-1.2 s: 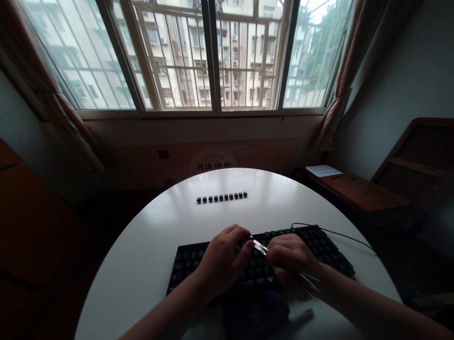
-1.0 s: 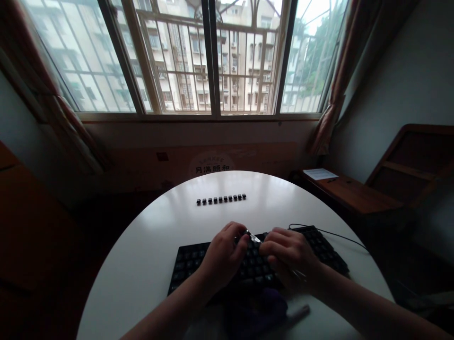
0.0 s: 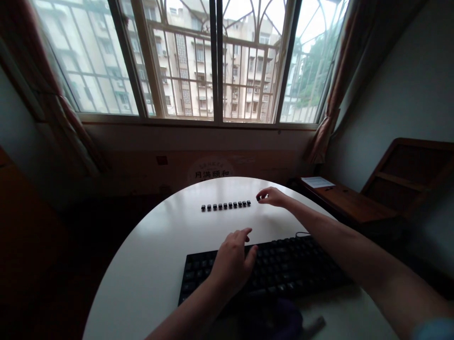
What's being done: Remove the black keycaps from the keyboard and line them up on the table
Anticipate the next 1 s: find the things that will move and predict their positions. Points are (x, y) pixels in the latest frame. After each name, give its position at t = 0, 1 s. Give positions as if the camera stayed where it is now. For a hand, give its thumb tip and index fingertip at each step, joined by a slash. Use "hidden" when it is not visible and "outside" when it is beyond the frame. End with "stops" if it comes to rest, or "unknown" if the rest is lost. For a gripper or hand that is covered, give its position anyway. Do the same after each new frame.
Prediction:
left hand: (254, 247)/(253, 230) (255, 253)/(259, 247)

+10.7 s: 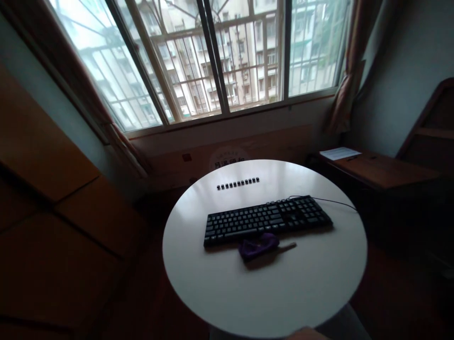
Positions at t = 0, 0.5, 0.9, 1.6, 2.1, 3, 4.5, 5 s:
wire keycap puller: hidden hidden hidden (274, 185) (277, 190) (280, 188) (273, 199) hidden
black keycap: hidden hidden hidden hidden (268, 202) (268, 197) (252, 199) (261, 193)

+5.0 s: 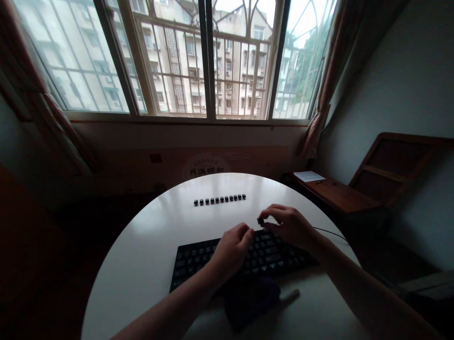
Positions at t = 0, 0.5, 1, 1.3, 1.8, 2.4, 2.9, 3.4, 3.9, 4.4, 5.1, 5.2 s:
wire keycap puller: hidden hidden hidden hidden hidden (285, 202) (279, 214) (277, 217) (277, 219) (285, 213) (278, 244) (276, 237)
black keycap: (260, 221) (256, 193) (249, 196) stops
black keycap: hidden hidden hidden hidden hidden hidden hidden (267, 229) (267, 229) (267, 218) (253, 230) (248, 229)
left hand: (254, 233)/(253, 241) (256, 251)/(252, 234) unknown
right hand: (265, 223)/(261, 219) (255, 196)/(256, 194) (249, 198)/(249, 195) (250, 198)/(248, 196) (248, 200)/(248, 193) (285, 185)/(273, 196) (275, 214)/(276, 218) (271, 215)/(272, 221) (270, 218)/(273, 226) (281, 212)/(284, 217) (272, 241)/(277, 251) (272, 238)/(273, 243)

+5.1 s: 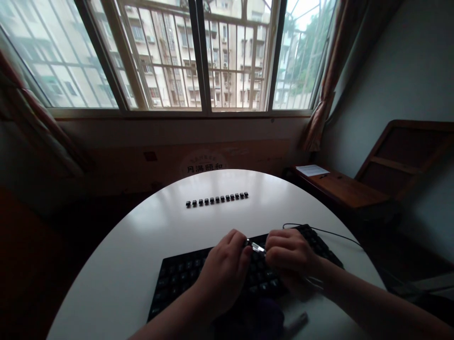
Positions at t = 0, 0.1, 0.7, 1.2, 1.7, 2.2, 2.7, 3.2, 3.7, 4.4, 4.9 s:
wire keycap puller: (280, 263) (279, 253) hidden hidden hidden hidden hidden hidden hidden hidden hidden
black keycap: (249, 243) (244, 240) (244, 242) (262, 197) (252, 191) stops
left hand: (249, 246)/(248, 257) (245, 243)/(246, 255) (250, 246)/(254, 253) (250, 258)/(243, 234) stops
right hand: (273, 260)/(280, 271) (274, 255)/(275, 261) (255, 255)/(244, 245) (261, 202)/(259, 199) (253, 195)/(250, 193) (252, 197)/(248, 194) (253, 198)/(250, 194) (248, 198)/(246, 193) (249, 198)/(247, 191) (254, 197)/(252, 194) (253, 181)/(254, 184)

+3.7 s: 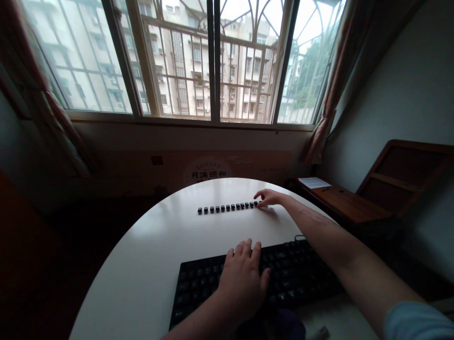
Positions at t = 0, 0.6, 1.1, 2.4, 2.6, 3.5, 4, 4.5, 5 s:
wire keycap puller: hidden hidden hidden (301, 229) (300, 229) (308, 240) (324, 294) (310, 267) hidden
black keycap: hidden hidden hidden (289, 244) (289, 244) (288, 238) (280, 263) (264, 248) (270, 253)
right hand: (259, 207)/(255, 200) (263, 206)/(261, 203) (264, 190)/(264, 194) (294, 228)/(293, 232) (294, 228)/(293, 233) (299, 237)/(297, 242) (312, 289)/(324, 302) (303, 271)/(294, 265) (283, 270)/(274, 256)

